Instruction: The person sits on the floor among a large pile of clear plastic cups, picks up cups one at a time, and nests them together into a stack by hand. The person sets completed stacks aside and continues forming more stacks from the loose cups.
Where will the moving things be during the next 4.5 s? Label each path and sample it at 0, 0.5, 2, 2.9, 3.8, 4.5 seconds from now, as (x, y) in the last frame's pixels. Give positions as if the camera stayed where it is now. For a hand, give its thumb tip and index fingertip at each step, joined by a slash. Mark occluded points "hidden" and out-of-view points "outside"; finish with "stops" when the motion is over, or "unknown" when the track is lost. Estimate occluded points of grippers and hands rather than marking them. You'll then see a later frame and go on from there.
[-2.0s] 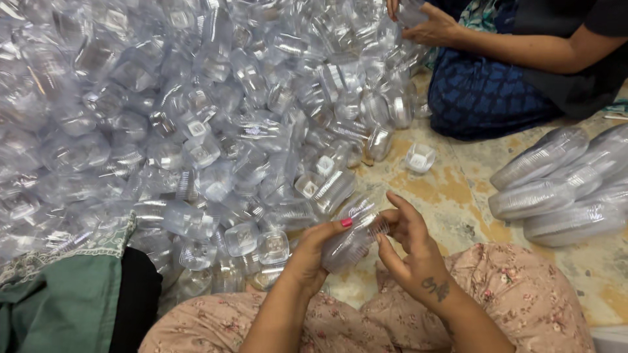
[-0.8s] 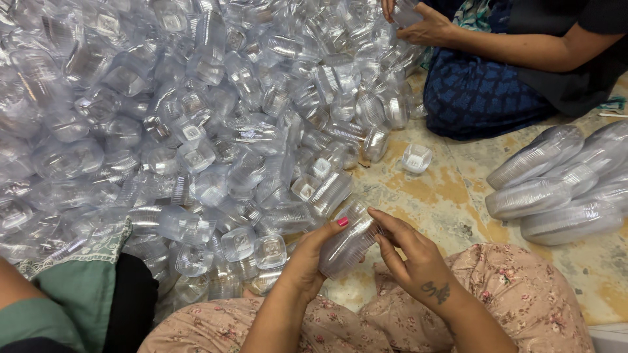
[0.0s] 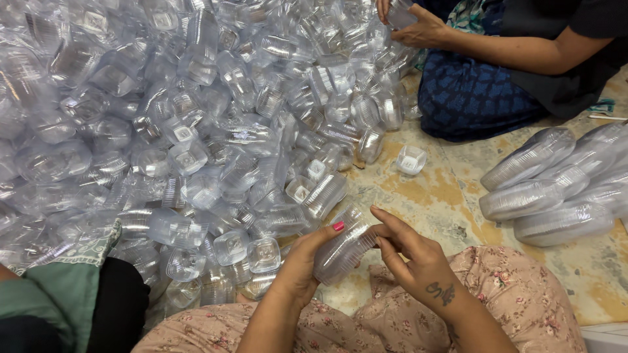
stack of clear plastic cups: (344, 246) (357, 256) (387, 265) (373, 263) (347, 257) (292, 284)
left hand: (333, 228)/(350, 232) (351, 248)/(356, 243) outside (246, 297)/(236, 235) (292, 247)/(275, 191) (266, 239)/(296, 242)
right hand: (380, 246)/(376, 209) (399, 245)/(379, 218) (383, 258)/(374, 204) (378, 255)/(376, 218) (331, 292)/(359, 223) (324, 287)/(322, 260)

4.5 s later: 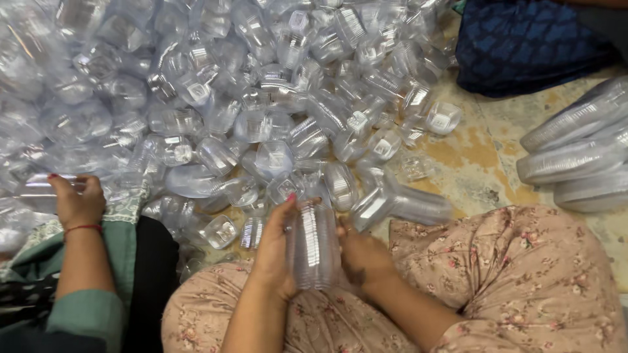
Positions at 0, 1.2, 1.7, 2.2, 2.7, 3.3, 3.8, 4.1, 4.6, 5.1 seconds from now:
stack of clear plastic cups: (314, 243) (322, 238) (369, 253) (364, 261) (362, 270) (358, 266) (359, 265) (359, 265) (361, 263) (363, 268)
left hand: (288, 199)/(318, 202) (332, 206)/(323, 204) (398, 244)/(373, 216) (377, 225)/(382, 232) (386, 248)/(378, 253) (379, 236)/(374, 242) (381, 238)/(369, 242) (381, 238)/(369, 241) (380, 236)/(364, 232) (375, 260)/(365, 242)
right hand: (345, 246)/(343, 220) (340, 217)/(329, 176) (394, 214)/(398, 214) (407, 224)/(398, 204) (414, 250)/(389, 209) (398, 245)/(382, 208) (399, 242)/(383, 204) (400, 242)/(383, 206) (397, 243)/(381, 204) (400, 247)/(395, 209)

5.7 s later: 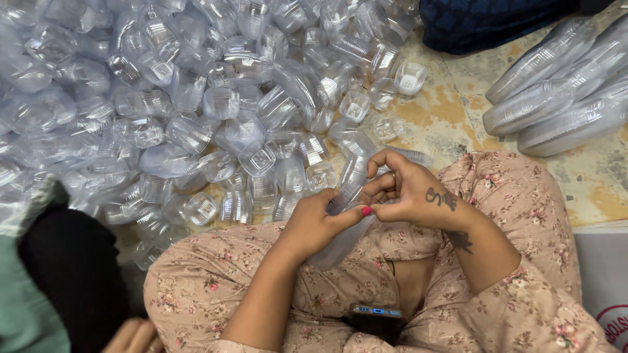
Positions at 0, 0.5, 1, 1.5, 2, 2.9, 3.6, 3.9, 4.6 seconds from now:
stack of clear plastic cups: (342, 231) (345, 233) (342, 236) (349, 238) (353, 237) (351, 233) (343, 235) (342, 237) (356, 243)
left hand: (363, 213)/(344, 203) (368, 213)/(347, 206) (365, 217)/(342, 206) (368, 235)/(348, 216) (365, 238)/(350, 220) (366, 240)/(349, 214) (363, 230)/(345, 200) (363, 235)/(347, 201) (379, 264)/(361, 226)
right hand: (377, 211)/(369, 177) (380, 208)/(375, 176) (374, 217)/(364, 168) (381, 235)/(354, 209) (386, 236)/(360, 203) (378, 244)/(360, 204) (379, 235)/(369, 223) (384, 235)/(376, 231) (349, 178)/(353, 178)

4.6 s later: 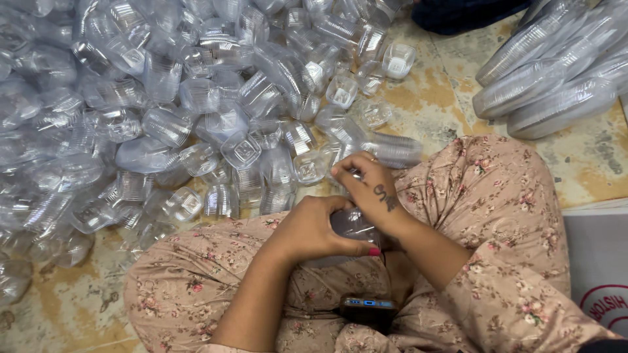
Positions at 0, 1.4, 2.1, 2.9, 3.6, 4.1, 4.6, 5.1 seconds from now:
stack of clear plastic cups: (345, 233) (341, 221) (340, 219) (345, 219) (336, 217) stops
left hand: (369, 254)/(351, 215) (360, 206)/(349, 182) (357, 202)/(343, 175) (363, 205)/(351, 179) (355, 191)/(340, 178) (352, 190)/(338, 179) (349, 188)/(338, 175) (348, 182)/(335, 174)
right hand: (338, 166)/(341, 166) (364, 156)/(358, 152) (378, 150)/(335, 154) (412, 129)/(368, 160) (367, 190)/(350, 165) (371, 182)/(353, 155) (371, 179)/(357, 146) (358, 183)/(359, 148)

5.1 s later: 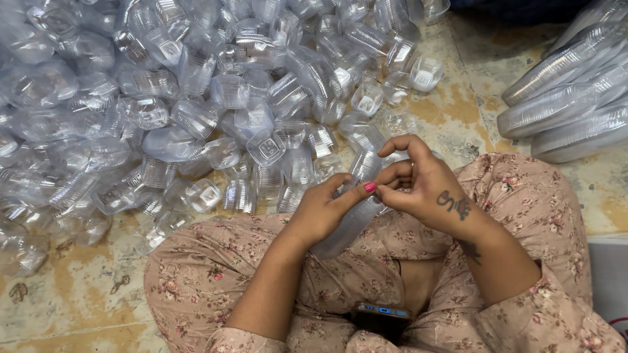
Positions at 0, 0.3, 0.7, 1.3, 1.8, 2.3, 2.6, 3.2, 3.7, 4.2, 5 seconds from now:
stack of clear plastic cups: (348, 220) (348, 220) (349, 221) (348, 221) (349, 223) (349, 222) (346, 222) (357, 225) (302, 174) (367, 196) (362, 170)
left hand: (367, 189)/(353, 180) (370, 192)/(357, 186) (370, 193)/(353, 184) (371, 195)/(353, 185) (368, 195)/(349, 185) (365, 192)/(352, 183) (359, 185)/(353, 173) (348, 172)/(364, 171) (249, 156)/(278, 129) (333, 187)/(350, 164) (325, 171)/(339, 148)
right hand: (378, 191)/(382, 156) (388, 183)/(388, 150) (395, 190)/(376, 151) (388, 185)/(391, 150) (383, 195)/(373, 157) (381, 203)/(360, 164) (373, 199)/(355, 166) (366, 180)/(364, 164) (328, 234)/(348, 174) (372, 231)/(381, 166) (402, 187)/(402, 139)

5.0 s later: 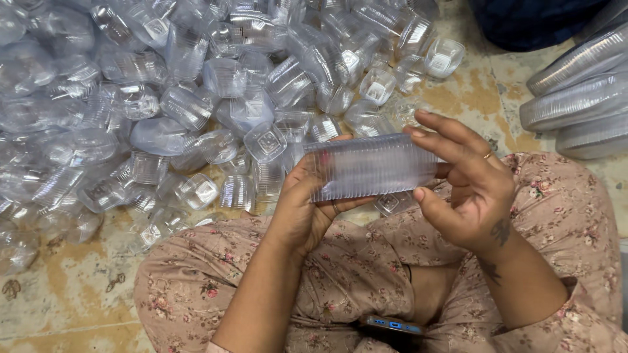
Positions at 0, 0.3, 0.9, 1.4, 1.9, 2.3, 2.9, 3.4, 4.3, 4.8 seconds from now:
stack of clear plastic cups: (371, 168) (369, 169) (367, 168) (368, 168) (367, 169) (370, 168) (370, 168) (374, 169) (382, 173) (383, 174)
left hand: (330, 166)/(345, 140) (332, 166)/(345, 144) (330, 163)/(342, 142) (331, 159)/(344, 142) (333, 159)/(344, 142) (336, 158)/(346, 141) (334, 159)/(345, 141) (341, 161)/(350, 143) (351, 167)/(358, 145) (356, 168)/(361, 145)
right hand: (416, 188)/(419, 135) (416, 188)/(416, 142) (407, 189)/(412, 142) (403, 187)/(407, 142) (398, 187)/(406, 141) (397, 187)/(407, 140) (397, 187)/(406, 140) (392, 187)/(406, 138) (394, 188)/(402, 141) (389, 192)/(400, 141)

